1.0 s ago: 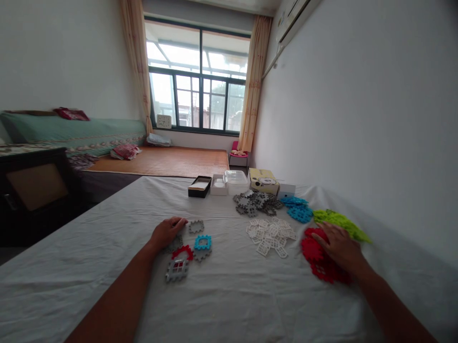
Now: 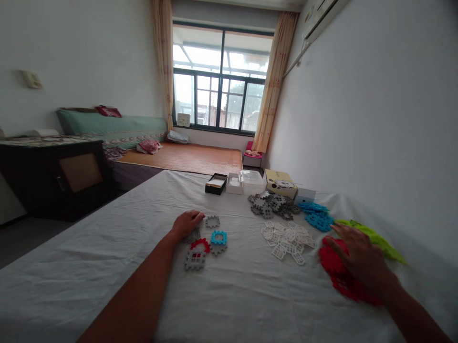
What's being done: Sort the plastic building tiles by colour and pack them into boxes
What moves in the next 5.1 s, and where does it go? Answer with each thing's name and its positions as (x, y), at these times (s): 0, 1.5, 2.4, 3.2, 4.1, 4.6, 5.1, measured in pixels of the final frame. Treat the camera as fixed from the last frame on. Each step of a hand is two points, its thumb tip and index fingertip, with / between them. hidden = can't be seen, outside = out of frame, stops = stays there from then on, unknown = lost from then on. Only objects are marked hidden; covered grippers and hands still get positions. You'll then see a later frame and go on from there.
grey square tile with window grid: (195, 259) (215, 249) (226, 237) hidden hidden hidden hidden
red frame tile: (200, 246) (200, 246) (200, 246) (215, 242) hidden hidden hidden
grey toothed tile: (218, 249) (218, 249) (218, 249) (218, 249) (218, 249) (218, 249) (247, 252)
right hand: (327, 243)/(328, 228) (215, 258)/(211, 242) (222, 245)/(218, 231) (218, 258)/(213, 242) (350, 287)/(348, 265) (251, 265)/(246, 251) (250, 260)/(244, 246)

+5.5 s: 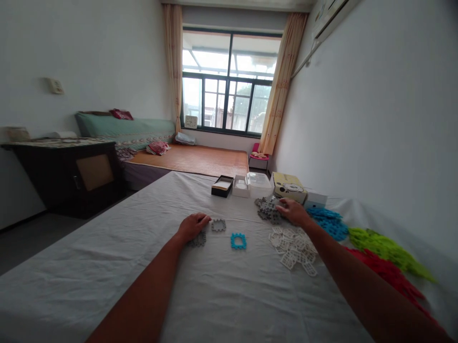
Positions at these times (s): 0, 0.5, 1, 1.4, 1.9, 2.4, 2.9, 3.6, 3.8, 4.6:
blue square tile: (238, 241) (241, 247) (324, 219) hidden hidden hidden hidden hidden hidden hidden
dark grey square tile: (198, 239) (198, 239) (198, 239) (198, 239) (198, 239) (198, 239) (198, 239) (266, 202) hidden hidden
right hand: (276, 208)/(275, 204) (241, 259)/(235, 242) (323, 225)/(319, 215) (330, 225)/(328, 220) (248, 238)/(243, 234) (224, 235)/(219, 224) (242, 221)/(240, 209) (261, 203)/(264, 196) (254, 217)/(254, 210) (245, 246)/(239, 247)

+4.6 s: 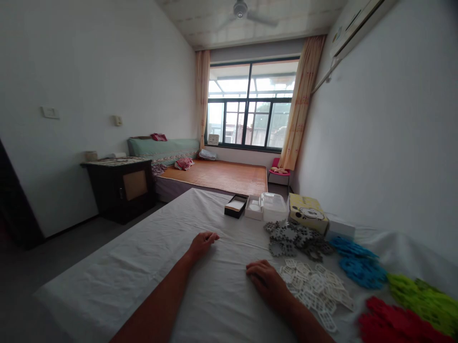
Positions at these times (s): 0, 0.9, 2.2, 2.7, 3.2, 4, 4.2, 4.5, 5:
black cardboard box: (235, 206) (235, 206) hidden (239, 278) (242, 284) (242, 284) (241, 276) (229, 268) (239, 286)
flat white cardboard insert: (235, 204) (235, 204) hidden (243, 261) (252, 254) (263, 250) (288, 231) (263, 240) (241, 237)
left hand: (216, 235)/(219, 239) (220, 243)/(222, 242) unknown
right hand: (252, 277)/(246, 277) (254, 276)/(248, 278) (254, 272)/(255, 250) (255, 275)/(250, 264) (265, 265)/(261, 257) (294, 250)/(289, 250) (309, 245)/(305, 242) (276, 253)/(272, 245) (284, 255)/(279, 246)

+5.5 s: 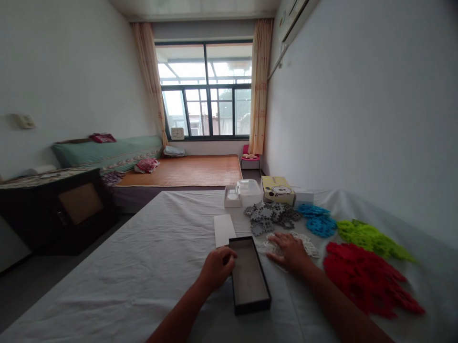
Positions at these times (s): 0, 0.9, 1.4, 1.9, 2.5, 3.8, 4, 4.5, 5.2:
black cardboard box: (249, 274) (252, 275) (253, 270) (258, 266) stops
bunch of white lattice tiles: (288, 250) (273, 237) (258, 274) stops
handful of white lattice tiles: hidden hidden (295, 241) (295, 241) (295, 241) (285, 226) (263, 233) hidden hidden
left hand: (231, 259)/(237, 260) (241, 265)/(243, 259) (240, 266)/(240, 255) (240, 265)/(240, 255) (241, 267)/(241, 253) (244, 271)/(243, 254) (245, 277)/(243, 254) stops
right hand: (270, 255)/(269, 239) (267, 239)/(267, 235) (264, 238)/(260, 239) (270, 247)/(264, 245) (276, 234)/(274, 227) (279, 231)/(282, 230) (258, 239)/(261, 237) (267, 233)/(261, 230) (281, 248)/(277, 245)

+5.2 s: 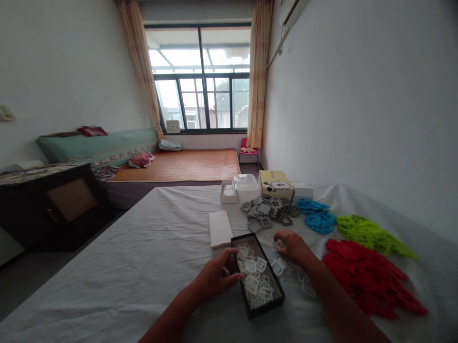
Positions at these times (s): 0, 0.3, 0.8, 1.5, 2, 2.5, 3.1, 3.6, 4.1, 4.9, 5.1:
small bunch of white lattice tiles: (279, 248) (280, 246) (282, 263) (285, 259) (258, 253) hidden hidden hidden hidden hidden hidden
few white lattice tiles: (306, 281) (306, 281) (306, 281) (306, 281) (306, 281) (306, 281) (305, 273) (278, 262) (279, 259) (276, 260) (271, 256)
right hand: (279, 247)/(275, 243) (282, 248)/(278, 240) (272, 250)/(269, 237) (283, 264)/(278, 254) (262, 250)/(262, 240) (311, 290)/(293, 251) (310, 282)/(297, 254) (282, 282)/(271, 252) (278, 269)/(271, 255) (268, 246)/(262, 232) (272, 266)/(261, 243)

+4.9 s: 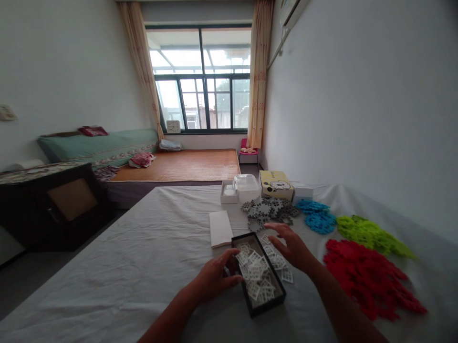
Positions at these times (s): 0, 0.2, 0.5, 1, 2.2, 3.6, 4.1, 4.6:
few white lattice tiles: (276, 259) (272, 256) (270, 251) (275, 250) (285, 262) hidden hidden hidden
left hand: (240, 282)/(241, 255) (240, 281)/(241, 255) (239, 281)/(241, 256) (238, 284)/(240, 255) (237, 282)/(240, 255) (238, 281)/(242, 256) (210, 244)/(212, 232) (198, 241)/(202, 231)
right hand: (269, 246)/(262, 231) (273, 266)/(262, 242) (269, 249)/(263, 243) (272, 247)/(273, 245) (290, 273)/(278, 261) (282, 238)/(277, 231) (269, 239)/(265, 236) (221, 253)/(214, 235)

